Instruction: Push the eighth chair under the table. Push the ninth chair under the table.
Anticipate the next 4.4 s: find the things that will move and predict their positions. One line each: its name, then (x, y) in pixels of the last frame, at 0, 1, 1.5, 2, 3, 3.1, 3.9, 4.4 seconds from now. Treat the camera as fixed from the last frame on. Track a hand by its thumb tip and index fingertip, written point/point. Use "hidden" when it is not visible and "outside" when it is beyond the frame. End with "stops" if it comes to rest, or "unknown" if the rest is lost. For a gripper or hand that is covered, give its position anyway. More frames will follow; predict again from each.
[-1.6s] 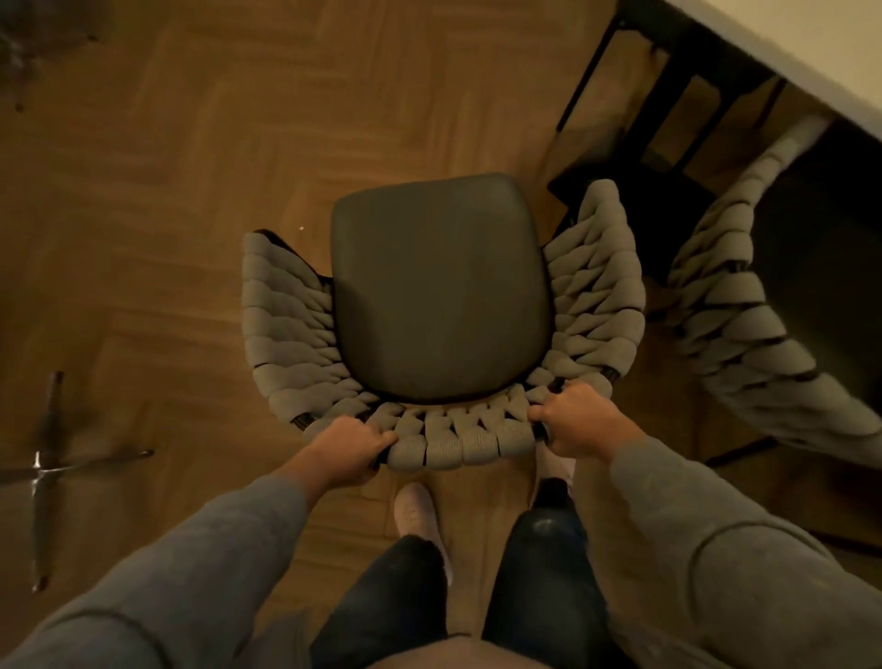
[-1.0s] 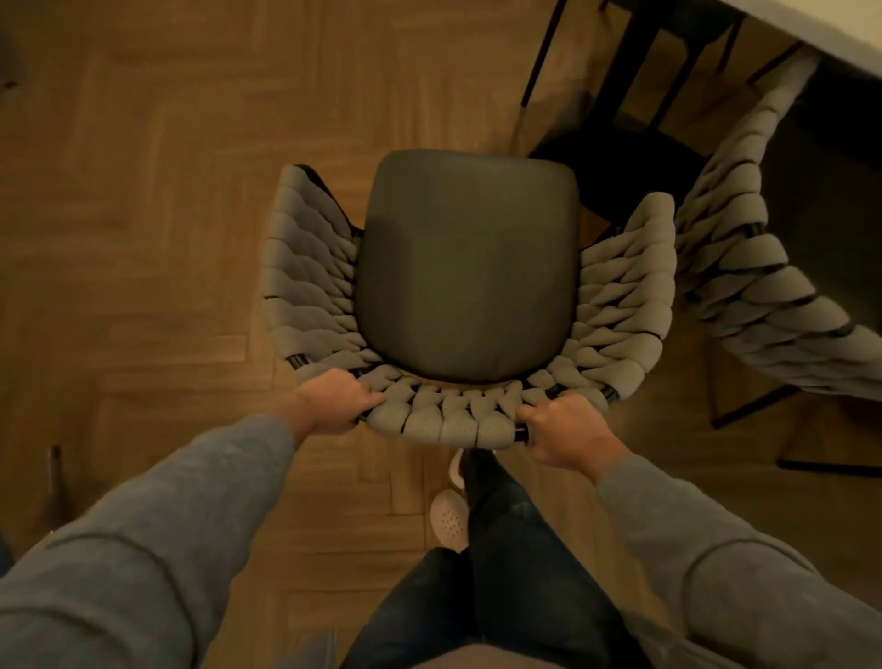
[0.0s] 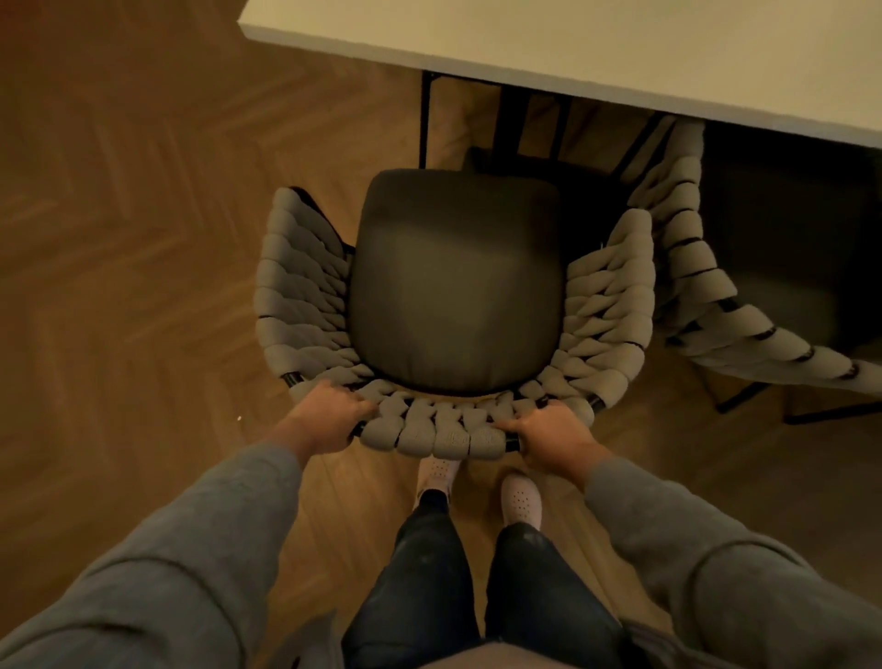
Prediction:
woven gray chair with olive seat: (455, 292) (467, 239) (483, 186) (484, 179) (435, 140) (408, 119) hidden hidden
left hand: (354, 417)/(374, 403) (367, 357)/(379, 353) (375, 260)/(393, 258) (387, 259)/(408, 247) (240, 137)/(237, 116) (198, 114)/(195, 97) outside outside
right hand: (514, 431)/(488, 412) (528, 365)/(505, 352) (521, 299)/(501, 280) (531, 298)/(508, 280) (308, 139)/(329, 141) (299, 109)/(312, 117) outside outside

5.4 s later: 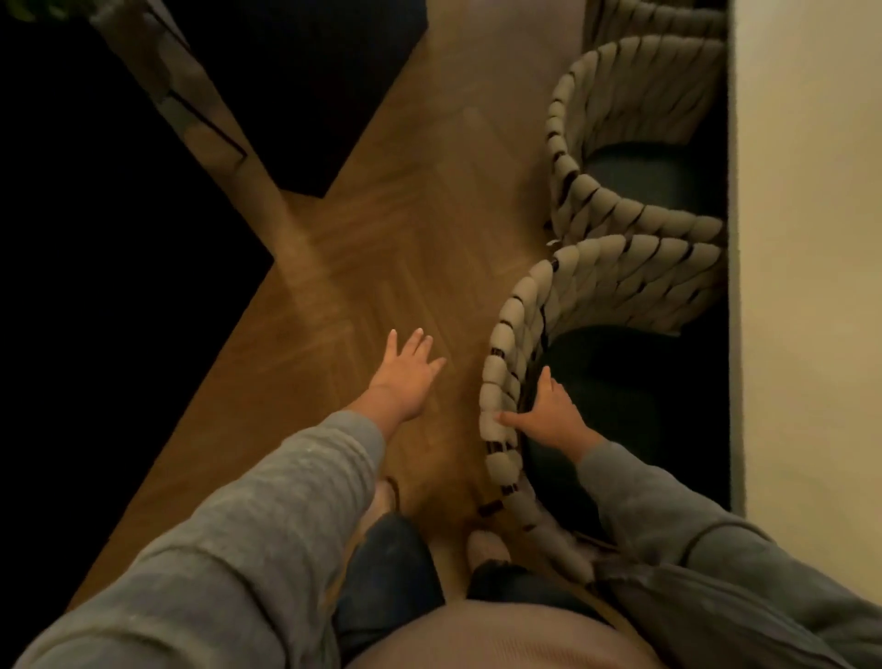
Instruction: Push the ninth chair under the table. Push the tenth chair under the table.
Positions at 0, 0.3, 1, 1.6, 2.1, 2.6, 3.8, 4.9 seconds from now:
woven gray chair with green seat: (620, 393) (620, 393) (613, 394) (589, 411) (605, 438) (614, 452) (622, 486) (622, 486)
woven gray chair with green seat: (645, 163) (645, 163) (645, 163) (645, 163) (645, 163) (645, 163) (645, 163) (644, 191)
left hand: (415, 389)/(443, 349) (457, 297)/(507, 276) (526, 271)/(549, 298) (507, 282)/(517, 304) (516, 305)/(528, 327) (533, 314)/(545, 335) (536, 119)/(581, 114) (569, 82)/(579, 98)
right hand: (490, 414)/(547, 365) (504, 345)/(567, 337) (466, 384)/(514, 409) (456, 412)/(474, 407) (474, 441)/(486, 432) (493, 456)/(509, 445) (544, 161)/(594, 155) (551, 138)/(562, 140)

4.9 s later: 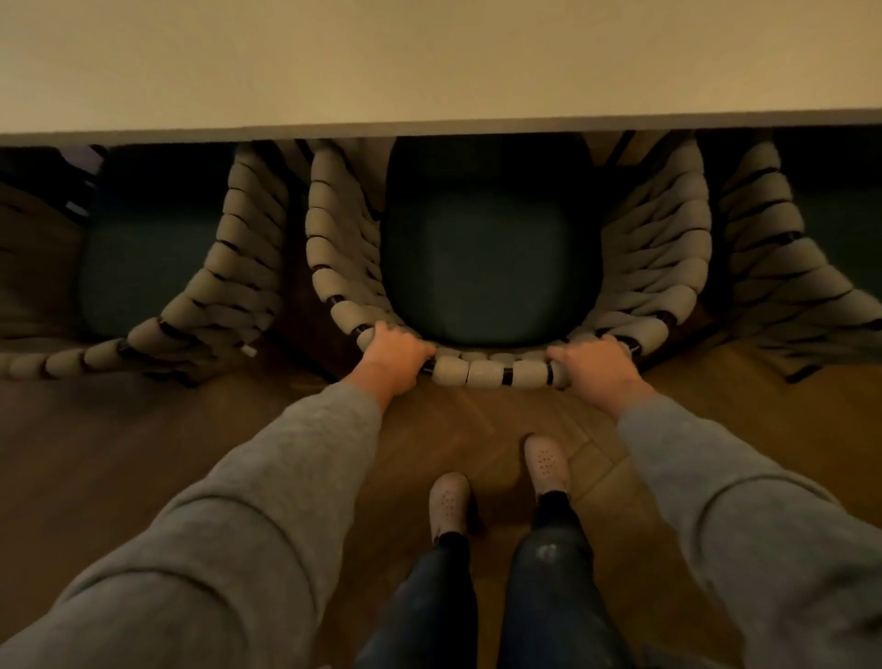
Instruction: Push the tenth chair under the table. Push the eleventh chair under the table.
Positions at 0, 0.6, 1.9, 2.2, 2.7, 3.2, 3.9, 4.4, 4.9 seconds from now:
woven gray chair with green seat: (493, 255) (473, 267) (490, 259) (506, 232) stops
left hand: (412, 368)/(427, 349) (377, 391)/(400, 367) (396, 358)/(423, 327) (366, 355)/(394, 303) (72, 430)/(54, 368) outside outside outside outside
right hand: (564, 375)/(548, 358) (538, 394)/(526, 380) (564, 379)/(546, 352) (460, 383)/(452, 307) (122, 386)/(94, 317) outside outside outside outside

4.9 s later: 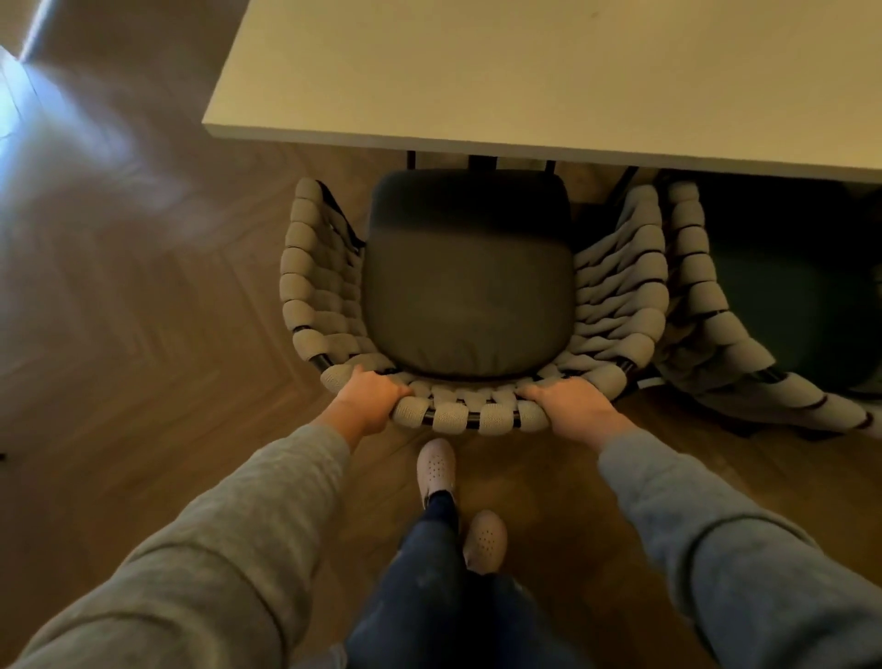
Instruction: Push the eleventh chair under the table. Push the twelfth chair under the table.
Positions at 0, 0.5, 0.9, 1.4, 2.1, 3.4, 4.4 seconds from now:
woven gray chair with green seat: (786, 297) (786, 297) (786, 297) (786, 297) (786, 297) (776, 305) (761, 298)
woven gray chair with olive seat: (469, 287) (446, 294) (424, 269) (415, 259) (428, 250) stops
left hand: (387, 407)/(410, 393) (351, 416)/(379, 400) (318, 374)/(345, 362) (312, 342)/(337, 333) (368, 368)/(373, 316) (790, 402)/(799, 384) (768, 378)/(771, 365)
right hand: (544, 416)/(521, 393) (513, 419)/(499, 407) (474, 380)/(463, 371) (462, 350)/(453, 342) (456, 372)/(462, 306) outside outside

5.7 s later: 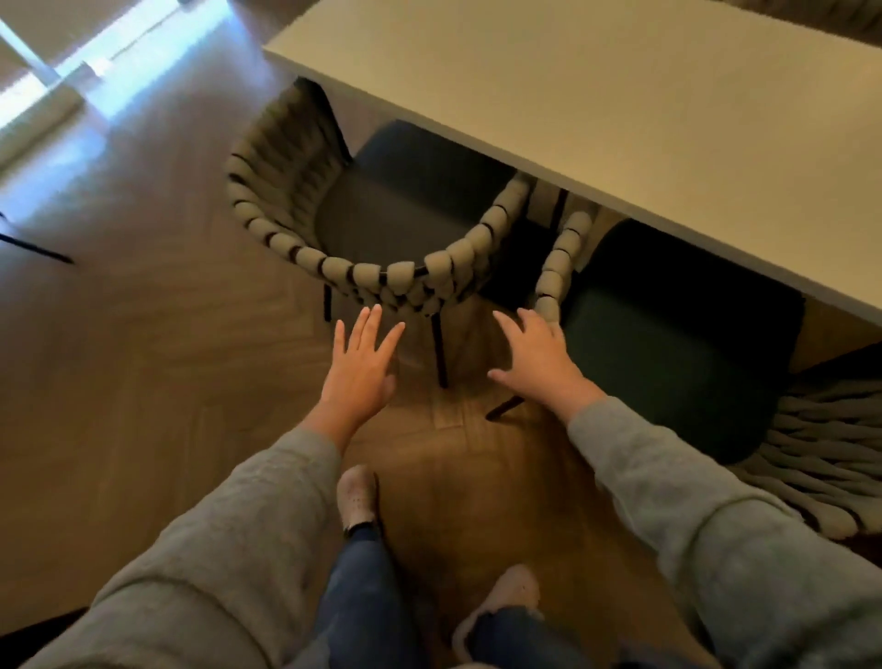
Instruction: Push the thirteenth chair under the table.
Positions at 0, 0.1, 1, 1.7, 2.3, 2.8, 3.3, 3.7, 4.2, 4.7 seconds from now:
left hand: (393, 374)/(399, 317) (331, 364)/(331, 307) (157, 159)/(168, 124) (184, 17)/(203, 1) outside outside outside outside outside outside
right hand: (488, 369)/(499, 308) (439, 347)/(446, 288) (210, 127)/(226, 83) (239, 21)/outside outside outside outside outside outside outside

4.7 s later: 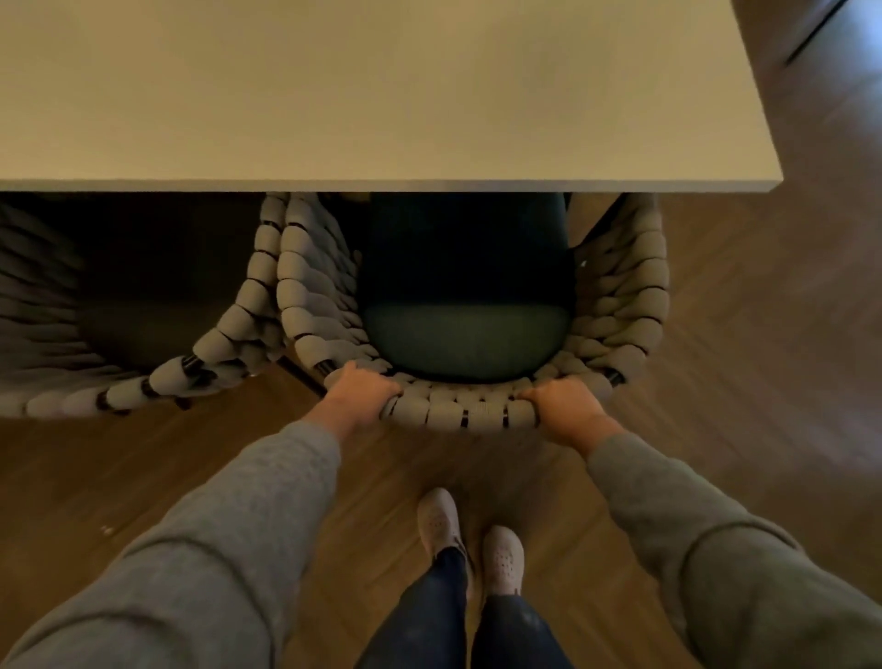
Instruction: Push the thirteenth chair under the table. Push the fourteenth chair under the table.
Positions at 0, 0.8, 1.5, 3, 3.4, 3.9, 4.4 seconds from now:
woven gray chair with green seat: (466, 297) (513, 323) (518, 297) (418, 291) stops
woven gray chair with olive seat: (154, 297) (154, 297) (154, 297) (154, 297) (98, 291) (87, 307) (79, 306)
left hand: (386, 399)/(401, 391) (443, 451)/(455, 440) (441, 399)/(458, 386) outside outside/(21, 371) outside/(9, 409) outside/(3, 405)
right hand: (530, 409)/(516, 400) (592, 451)/(573, 440) (589, 414)/(571, 400) (91, 434)/(84, 362) (139, 398)/(138, 381) (119, 430)/(123, 422) (108, 429)/(111, 422)

